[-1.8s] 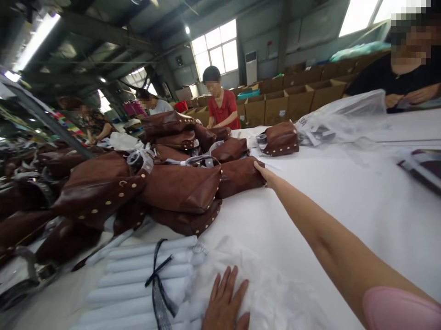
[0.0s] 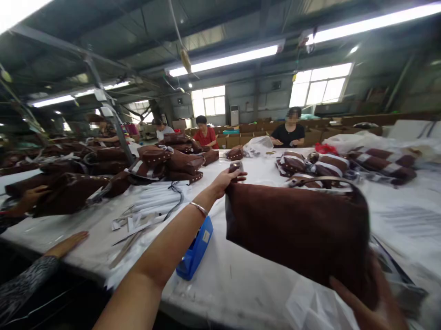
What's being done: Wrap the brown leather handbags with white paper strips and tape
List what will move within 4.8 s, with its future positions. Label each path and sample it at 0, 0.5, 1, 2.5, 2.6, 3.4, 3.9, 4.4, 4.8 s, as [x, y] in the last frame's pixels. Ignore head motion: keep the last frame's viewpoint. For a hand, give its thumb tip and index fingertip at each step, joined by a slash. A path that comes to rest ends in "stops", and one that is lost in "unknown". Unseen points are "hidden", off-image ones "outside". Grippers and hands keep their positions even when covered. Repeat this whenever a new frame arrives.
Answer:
brown leather handbag with studded strap: [300, 234] [249, 272] [255, 276] [262, 284] [262, 281] [254, 265] [250, 254] [249, 257] [252, 265]
left hand: [241, 170]/[242, 170] [242, 206]/[238, 202] [261, 255]/[261, 241] [255, 237]/[234, 215] [253, 236]/[252, 227] [253, 237]/[253, 230] [281, 261]/[274, 246] [278, 270]/[277, 261] [245, 277]/[245, 273]
right hand: [330, 273]/[361, 245] outside/[278, 315] [270, 257]/[259, 267] [270, 276]/[260, 277] [270, 276]/[260, 279] [271, 268]/[261, 264] [277, 285]/[272, 279] [274, 293]/[266, 278] [266, 239]/[261, 232]

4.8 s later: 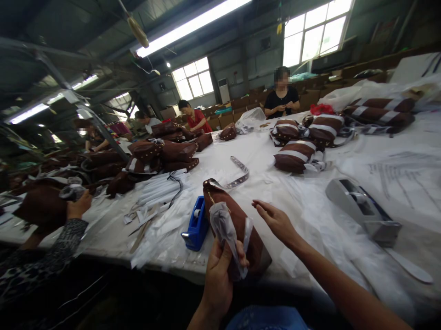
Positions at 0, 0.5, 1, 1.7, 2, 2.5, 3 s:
brown leather handbag with studded strap: [239, 229] [234, 234] [225, 223] [243, 213] [243, 219] stops
left hand: [233, 240]/[235, 237] [217, 250]/[227, 244] [198, 233]/[204, 220] [217, 173]/[218, 167] [227, 137]/[239, 147] [266, 210]/[270, 212] [272, 142]/[277, 149]
right hand: [256, 206]/[253, 202] [221, 181]/[218, 191] [216, 148]/[214, 148] [246, 144]/[243, 140] [236, 183]/[230, 183] [287, 122]/[275, 131] [269, 174]/[262, 174]

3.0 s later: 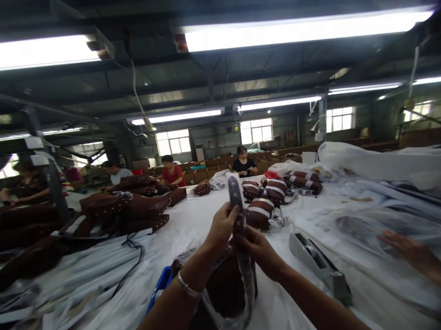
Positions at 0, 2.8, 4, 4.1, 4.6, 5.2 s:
brown leather handbag with studded strap: [222, 284] [221, 282] [228, 264] stops
left hand: [238, 204]/[243, 208] [236, 219]/[231, 221] [238, 219]/[236, 214] [238, 218]/[234, 209] [232, 208]/[231, 214] [239, 217]/[238, 215]

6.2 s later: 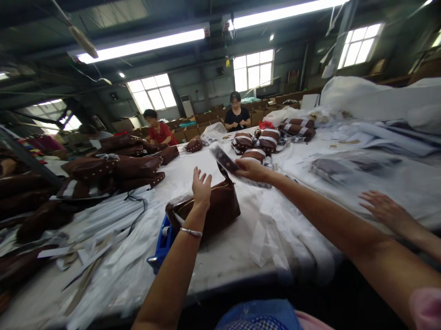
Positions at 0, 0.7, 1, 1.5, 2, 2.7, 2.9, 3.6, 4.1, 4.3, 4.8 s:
brown leather handbag with studded strap: [210, 210] [204, 221] [204, 222] [207, 218] [209, 216] [211, 214] stops
left hand: [214, 173]/[204, 166] [222, 272]/[226, 272] [222, 245]/[224, 241] [208, 271]/[220, 278] [207, 267]/[207, 266] [204, 276]/[212, 263] [218, 270]/[222, 273] [219, 257]/[226, 251] [212, 267]/[213, 263] [216, 278]/[220, 273] [215, 276]/[217, 270]
right hand: [231, 174]/[234, 172] [242, 194]/[239, 209] [228, 271]/[223, 262] [228, 267]/[229, 269] [240, 276]/[235, 262] [227, 266]/[231, 272] [225, 257]/[230, 261] [228, 263]/[220, 264] [223, 264]/[217, 267] [222, 261]/[215, 268] [216, 262]/[218, 262]

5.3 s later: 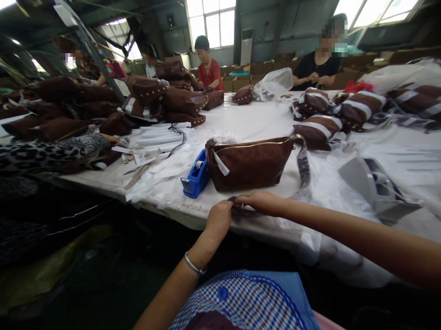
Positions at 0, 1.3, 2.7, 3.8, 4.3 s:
left hand: [232, 208]/[235, 208] [233, 215]/[244, 203] [242, 211]/[246, 215] [250, 208]/[253, 207] [252, 211]/[256, 207]
right hand: [246, 205]/[234, 205] [245, 208]/[244, 209] [257, 210]/[252, 208] [256, 205]/[254, 205] [260, 209]/[260, 210]

